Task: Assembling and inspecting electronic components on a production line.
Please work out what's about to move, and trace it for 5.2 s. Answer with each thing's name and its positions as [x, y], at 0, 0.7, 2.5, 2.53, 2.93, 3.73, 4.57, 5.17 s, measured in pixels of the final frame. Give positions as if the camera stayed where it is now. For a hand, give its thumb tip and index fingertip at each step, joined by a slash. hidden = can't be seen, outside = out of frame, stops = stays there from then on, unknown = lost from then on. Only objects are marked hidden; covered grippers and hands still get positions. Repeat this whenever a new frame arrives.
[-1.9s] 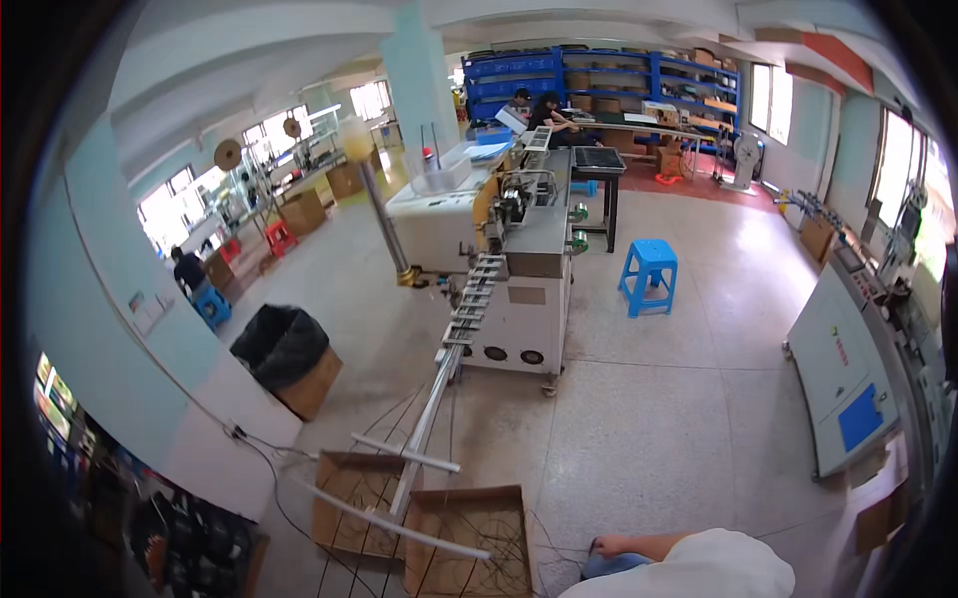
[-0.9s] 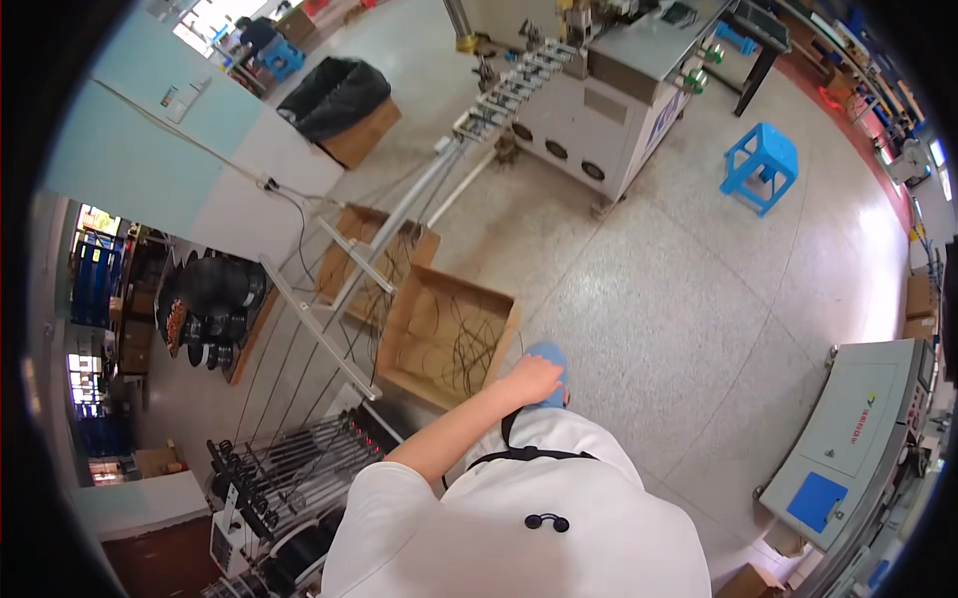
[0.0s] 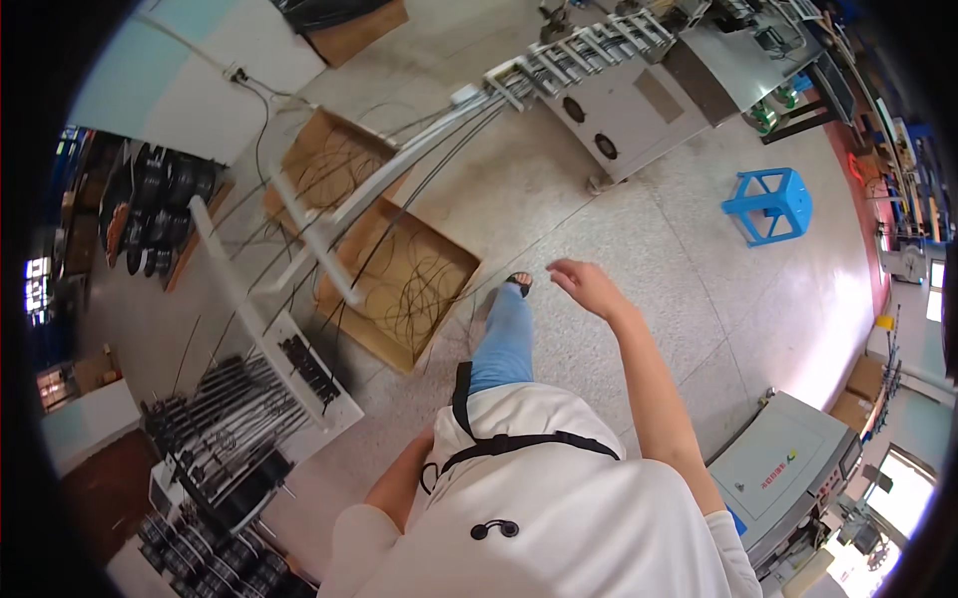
left hand: [458, 427]/[458, 427] [497, 428]/[495, 427] [683, 264]/[689, 262] [714, 285]/[720, 281] [848, 135]/[861, 168] unknown
right hand: [560, 269]/[557, 262] [680, 345]/[675, 349] [679, 294]/[676, 299] [671, 293]/[669, 298] [666, 293]/[659, 296] [659, 352]/[655, 357] [717, 301]/[711, 306] [749, 256]/[744, 260]

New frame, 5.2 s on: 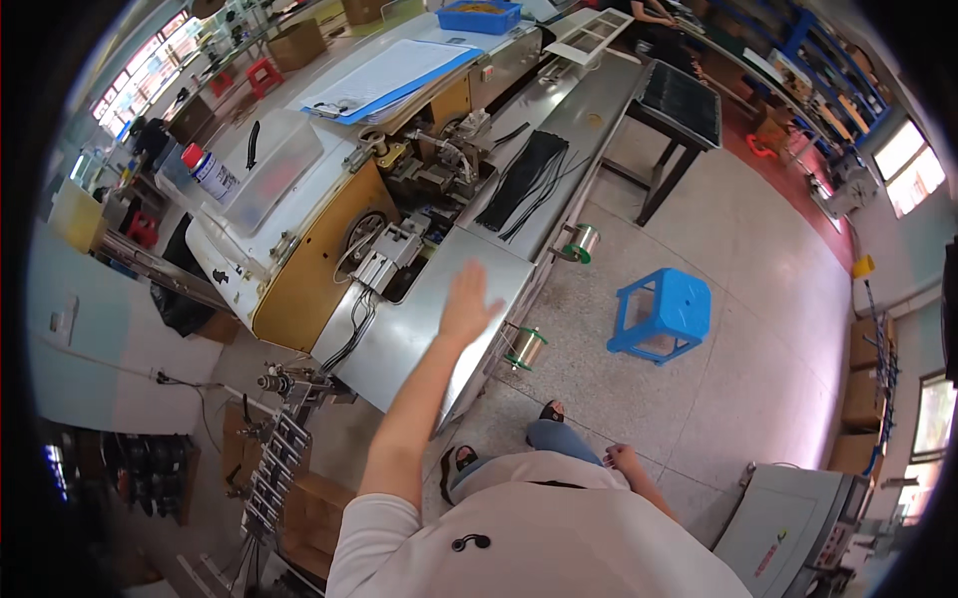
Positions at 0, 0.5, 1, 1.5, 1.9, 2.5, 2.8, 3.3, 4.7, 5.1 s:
large bundle of black wires: [522, 179] [522, 179] [522, 179] [522, 179] [522, 179] [522, 179] [522, 179] [527, 183] [551, 196] [563, 199]
left hand: [513, 306]/[498, 269] [637, 396]/[642, 380] [623, 381]/[627, 373] [602, 338]/[602, 334] [700, 299]/[699, 297] [741, 334]/[740, 342] [686, 210]/[691, 217] [547, 219]/[543, 211] [551, 209]/[542, 192] [568, 213]/[550, 195]
right hand: [608, 451]/[605, 456] [631, 392]/[629, 392] [454, 452]/[448, 454] [459, 417]/[452, 423] [588, 342]/[578, 352] [632, 333]/[623, 346] [615, 332]/[603, 348] [633, 313]/[626, 326] [642, 295]/[635, 308] [599, 189]/[590, 195]

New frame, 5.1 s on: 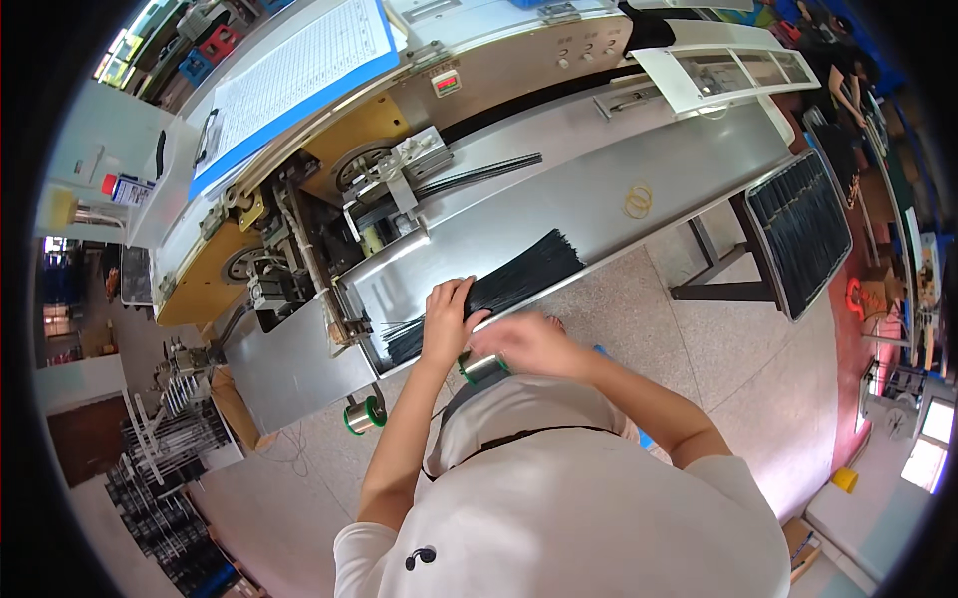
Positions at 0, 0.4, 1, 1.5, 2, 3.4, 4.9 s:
left hand: [483, 312]/[472, 280] [479, 303]/[471, 283] [477, 303]/[472, 288] [477, 303]/[473, 290] [481, 305]/[476, 291] [476, 318]/[466, 299] [388, 302]/[365, 285]
right hand: [491, 345]/[479, 342] [592, 223]/[582, 215] [581, 227]/[577, 229] [584, 236]/[582, 239] [585, 228]/[581, 238] [495, 305]/[485, 288] [517, 313]/[507, 302]

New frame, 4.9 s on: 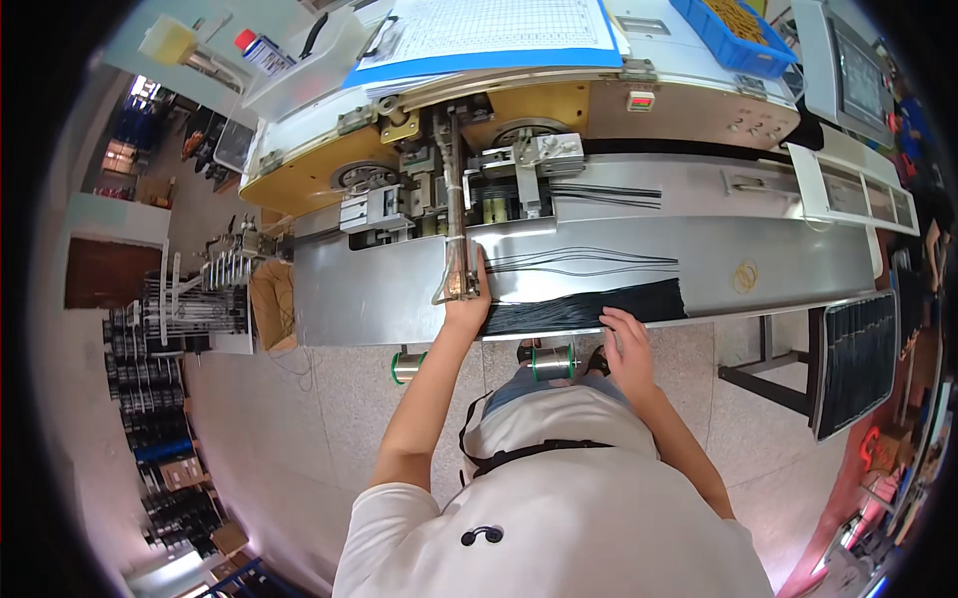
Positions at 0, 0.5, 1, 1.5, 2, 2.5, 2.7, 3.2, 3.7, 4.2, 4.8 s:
left hand: [485, 273]/[470, 247] [463, 305]/[463, 283] [461, 298]/[468, 269] [460, 332]/[462, 311] [456, 333]/[455, 336] [456, 355]/[453, 350] [452, 354]/[446, 347] [448, 324]/[442, 306] [464, 327]/[445, 292] [477, 372]/[471, 353] [480, 350]/[473, 331]
right hand: [609, 334]/[605, 320] [607, 340]/[602, 329] [609, 344]/[605, 336] [612, 347]/[608, 339] [615, 346]/[610, 337] [601, 345]/[596, 338] [599, 344]/[592, 338] [593, 347]/[587, 341] [584, 347]/[577, 341] stops

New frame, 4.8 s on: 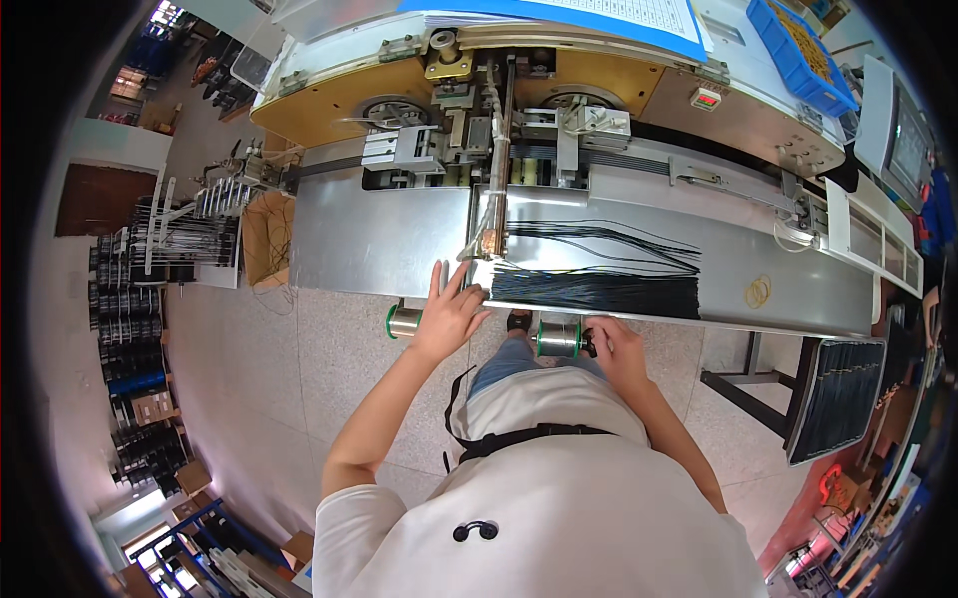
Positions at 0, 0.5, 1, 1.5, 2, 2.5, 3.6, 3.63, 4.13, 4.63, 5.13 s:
left hand: [486, 314]/[481, 294] [489, 311]/[480, 297] [464, 305]/[453, 305] [485, 315]/[480, 295] [488, 315]/[481, 289] [485, 315]/[483, 293] [477, 308]/[475, 296] [477, 308]/[474, 296] [441, 320]/[444, 312] [478, 320]/[476, 306] [491, 318]/[482, 294]

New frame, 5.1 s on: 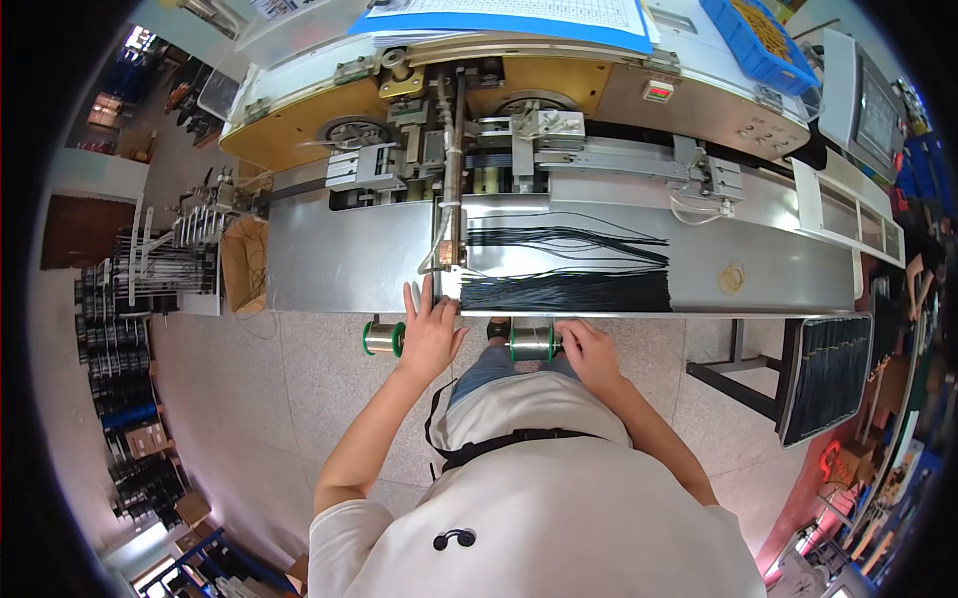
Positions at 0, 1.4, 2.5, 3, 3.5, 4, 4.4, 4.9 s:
small bunch of black wires: hidden hidden [595, 174] [595, 174] [595, 174] [555, 225] [608, 264] [666, 386]
left hand: [463, 328]/[453, 305] [539, 297]/[520, 263] [554, 278]/[539, 261] [498, 212]/[499, 205] [503, 183]/[512, 183] [491, 210]/[497, 207] [622, 256]/[637, 261] [703, 407]/[703, 414]
right hand: [565, 332]/[561, 327] [578, 278]/[588, 252] [673, 252]/[660, 250] [680, 304]/[668, 299] [638, 354]/[626, 348] [613, 376]/[602, 371] [704, 332]/[693, 319] [705, 365]/[680, 364]

